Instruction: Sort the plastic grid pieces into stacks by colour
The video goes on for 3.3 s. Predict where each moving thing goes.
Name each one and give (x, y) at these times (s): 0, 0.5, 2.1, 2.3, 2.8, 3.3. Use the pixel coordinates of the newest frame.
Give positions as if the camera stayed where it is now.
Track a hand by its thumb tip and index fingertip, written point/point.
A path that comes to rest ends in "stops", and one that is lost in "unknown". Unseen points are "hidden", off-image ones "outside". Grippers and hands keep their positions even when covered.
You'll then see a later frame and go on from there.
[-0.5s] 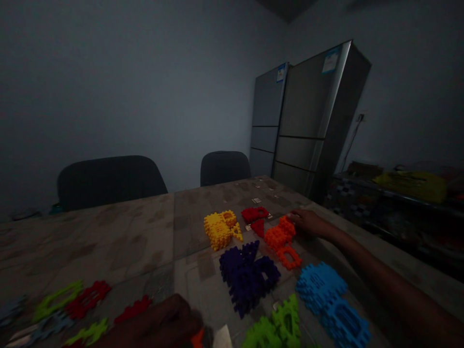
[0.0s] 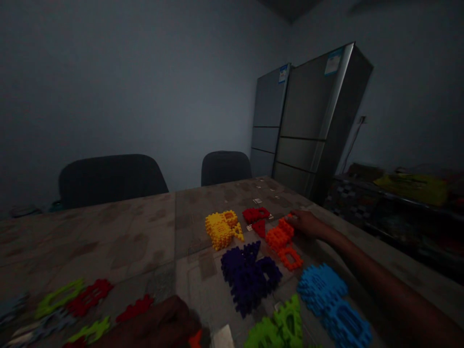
orange square frame piece: hidden (255, 253) (293, 255) (290, 257) (288, 253) (284, 254)
right hand: (284, 218)/(287, 220) (304, 215)/(301, 217) (297, 249)/(310, 259) (297, 248)/(309, 256) (287, 260)/(297, 255) (282, 265)/(290, 260)

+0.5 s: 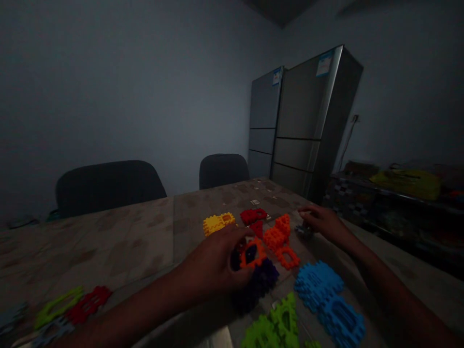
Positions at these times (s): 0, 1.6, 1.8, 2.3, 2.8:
orange square frame piece: (251, 253) (290, 254) (288, 256) (286, 252) (282, 253)
left hand: (248, 268)/(257, 238) (246, 239)/(254, 231) (245, 240)/(254, 233) (243, 238)/(253, 231) (255, 233)/(261, 229)
right hand: (300, 214)/(297, 216) (294, 247)/(307, 257) (294, 247)/(307, 254) (285, 259)/(294, 254) (280, 265)/(288, 259)

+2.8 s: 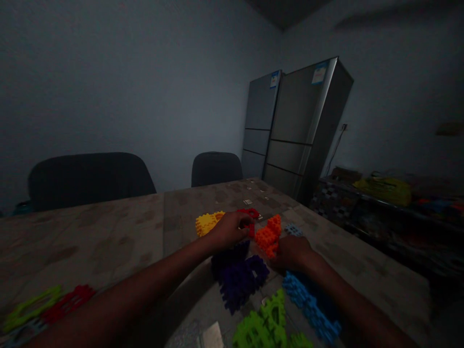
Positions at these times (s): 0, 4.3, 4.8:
left hand: (247, 232)/(253, 228) (276, 230)/(274, 226) (268, 223)/(268, 218)
right hand: (269, 263)/(277, 258) (275, 238)/(272, 239) (281, 231)/(283, 231)

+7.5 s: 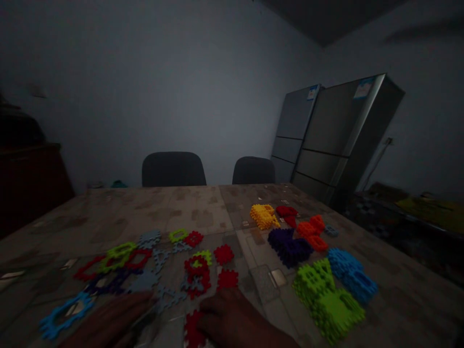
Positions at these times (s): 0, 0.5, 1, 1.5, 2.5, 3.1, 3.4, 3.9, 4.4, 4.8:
solid red square piece: (194, 329) (198, 338) (198, 338) (192, 332) outside stops
solid red square piece: (228, 280) (228, 280) (228, 280) (228, 280) (228, 280) (225, 285) (229, 281) (235, 285) (237, 295) (240, 292)
red four-pane window piece: hidden hidden (101, 344) (106, 341) (136, 336) outside (176, 342) (239, 319) (233, 327) (233, 327)
right hand: (202, 339)/(204, 331) (221, 330)/(203, 308) outside/(201, 320) (204, 331)/(202, 346) outside/(194, 324) (232, 296)/(225, 275) (232, 280)/(224, 275) (242, 288)/(234, 284) (243, 301)/(230, 294) (256, 305)/(233, 276)

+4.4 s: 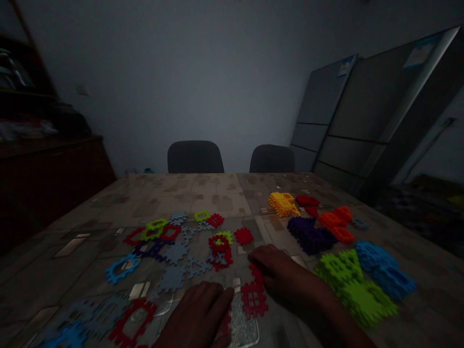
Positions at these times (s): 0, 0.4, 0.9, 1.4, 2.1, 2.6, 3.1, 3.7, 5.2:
solid red square piece: (257, 273) (259, 271) (257, 273) (225, 300) (216, 313) (216, 315) (213, 314) (213, 314) hidden
solid red square piece: (244, 236) (244, 236) (244, 236) (244, 236) (244, 236) (244, 236) (244, 236) (241, 236) (215, 317)
left hand: (214, 329)/(236, 298) (211, 347)/(234, 296) (209, 333)/(230, 289) (187, 266)/(199, 246) (205, 343)/(227, 288) (201, 339)/(229, 286) (185, 269)/(196, 254) (196, 303)/(212, 280) outside/(226, 294)
right hand: (263, 278)/(250, 271) (275, 283)/(252, 256) (268, 286)/(249, 250) (237, 316)/(220, 267) (260, 311)/(239, 272) (265, 321)/(240, 276) unknown

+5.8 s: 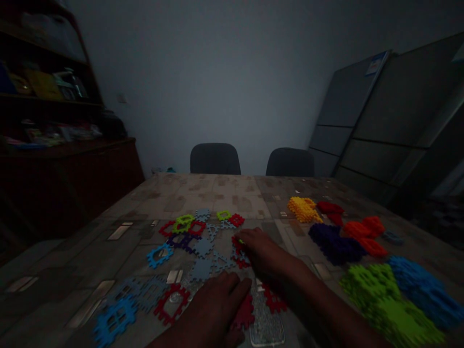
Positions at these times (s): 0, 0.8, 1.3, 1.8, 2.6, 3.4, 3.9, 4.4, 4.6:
red square frame piece: (239, 242) (261, 239) (261, 245) (261, 245) (261, 245) (261, 245) (261, 245) (261, 245) hidden
red four-pane window piece: (241, 257) (241, 257) (241, 257) (241, 257) (234, 253) (277, 293) (272, 293) stops
left hand: (232, 340)/(251, 287) (234, 340)/(252, 295) (232, 343)/(249, 287) (231, 268)/(249, 262) (208, 245)/(215, 234) (212, 272)/(223, 263) outside/(252, 291) (237, 333)/(256, 291) (239, 333)/(254, 288)
right hand: (250, 251)/(235, 245) (265, 236)/(256, 228) (270, 241)/(261, 233) (265, 254)/(260, 245) (235, 265)/(233, 242) (295, 309)/(268, 265) (288, 313)/(263, 272) (263, 252)/(251, 230) (248, 234)/(237, 218)

